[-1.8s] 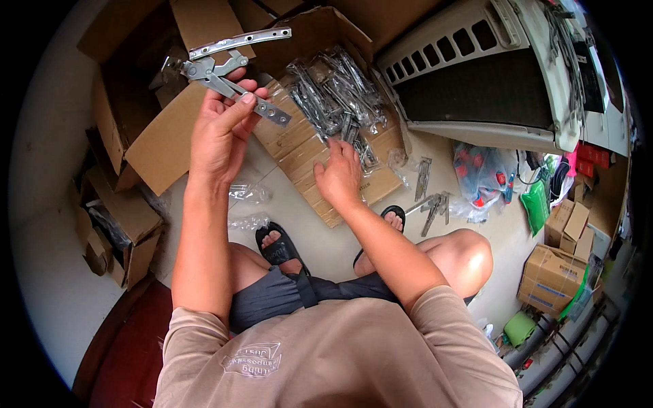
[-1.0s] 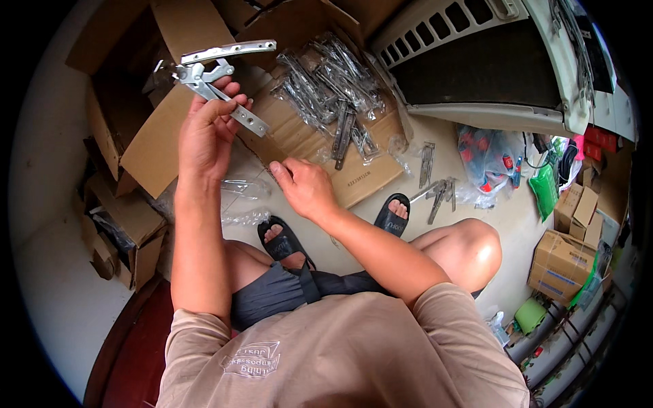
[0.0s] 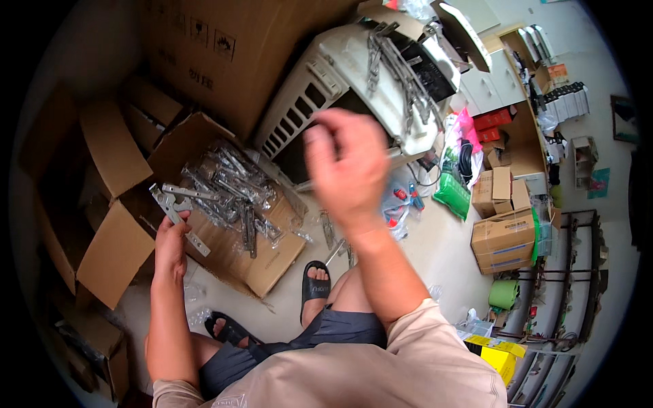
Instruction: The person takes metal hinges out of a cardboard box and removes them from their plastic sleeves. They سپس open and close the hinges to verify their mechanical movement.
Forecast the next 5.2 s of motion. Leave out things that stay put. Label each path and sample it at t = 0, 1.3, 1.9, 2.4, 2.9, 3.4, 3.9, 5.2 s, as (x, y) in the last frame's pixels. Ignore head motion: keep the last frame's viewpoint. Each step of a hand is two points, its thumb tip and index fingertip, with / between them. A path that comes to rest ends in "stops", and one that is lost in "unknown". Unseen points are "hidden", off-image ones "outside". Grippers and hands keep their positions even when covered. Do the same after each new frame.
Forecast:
silver metal folding hinge: (180, 211) (192, 210) (206, 208) (218, 206) (220, 210) (216, 211) (222, 214) (225, 213)
silver metal folding hinge: (407, 84) (418, 72) (228, 189) (227, 200) (225, 210) (215, 219) (220, 221) (222, 221)
left hand: (187, 227)/(188, 212) (201, 224)/(202, 209) (224, 227)/(229, 210) (231, 224)/(234, 203) (223, 225)/(232, 205) (222, 225)/(231, 210) (229, 228)/(238, 212) (230, 228)/(239, 213)
right hand: (318, 132)/(324, 118) (430, 111)/(426, 109) (262, 217)/(257, 217) (250, 230)/(246, 228) (242, 239)/(243, 232) (239, 252)/(239, 242) (250, 230)/(249, 237) (249, 234)/(250, 240)

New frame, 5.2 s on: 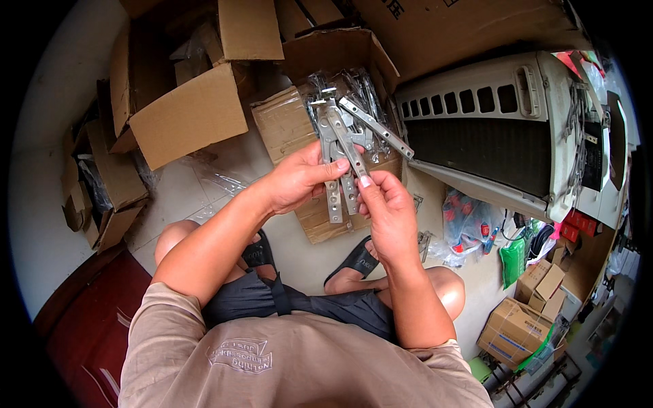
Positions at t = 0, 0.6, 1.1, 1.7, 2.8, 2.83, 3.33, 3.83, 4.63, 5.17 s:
silver metal folding hinge: (349, 141) (348, 144) (350, 144) (346, 130) (294, 119) (294, 119) (295, 121) (292, 122) (307, 116) (336, 136)
silver metal folding hinge: (343, 148) (341, 152) (341, 153) (334, 151) (401, 151) (402, 151) (414, 152) (426, 153) (400, 136) (401, 141)
left hand: (349, 162)/(360, 149) (348, 160)/(360, 153) (346, 160)/(361, 154) (321, 130)/(352, 139) (327, 141)/(323, 125) (327, 142)/(323, 125) (329, 144)/(325, 128) (327, 145)/(323, 127) (325, 134)/(325, 132) (346, 162)/(346, 155)
right hand: (362, 179)/(356, 184) (360, 181)/(355, 189) (361, 184)/(356, 192) (366, 184)/(355, 191) (390, 181)/(385, 175) (391, 181)/(387, 174) (399, 178)/(397, 172) (408, 179)/(406, 173) (415, 172)/(401, 167) (419, 172)/(409, 165)

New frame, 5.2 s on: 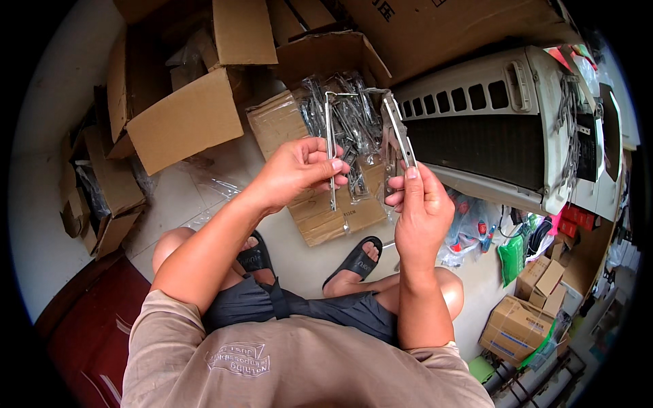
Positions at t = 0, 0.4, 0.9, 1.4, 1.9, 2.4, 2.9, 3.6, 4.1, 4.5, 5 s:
silver metal folding hinge: (331, 138) (333, 138) (326, 129) (324, 126) (320, 126) (321, 127) (321, 126) (320, 138) (311, 131) (309, 120) (307, 114)
silver metal folding hinge: (395, 141) (390, 141) (389, 137) (387, 136) (389, 136) (392, 138) (393, 138) (362, 137) (355, 133) (360, 125) (393, 120)
left hand: (341, 163)/(341, 156) (344, 166)/(343, 155) (338, 162)/(335, 143) (336, 162)/(332, 141) (336, 156)/(331, 141) (337, 157)/(333, 143) (332, 155)/(330, 142) (338, 162)/(335, 161) (335, 162)/(325, 154) (331, 151)/(320, 146) (290, 118)/(316, 138)
right hand: (413, 170)/(403, 164) (411, 169)/(399, 164) (412, 167)/(398, 161) (411, 167)/(397, 161) (412, 168)/(398, 162) (416, 172)/(402, 164) (417, 172)/(402, 164) (384, 176)/(366, 167) (392, 173)/(377, 168) (407, 169)/(389, 163) (449, 170)/(428, 162)

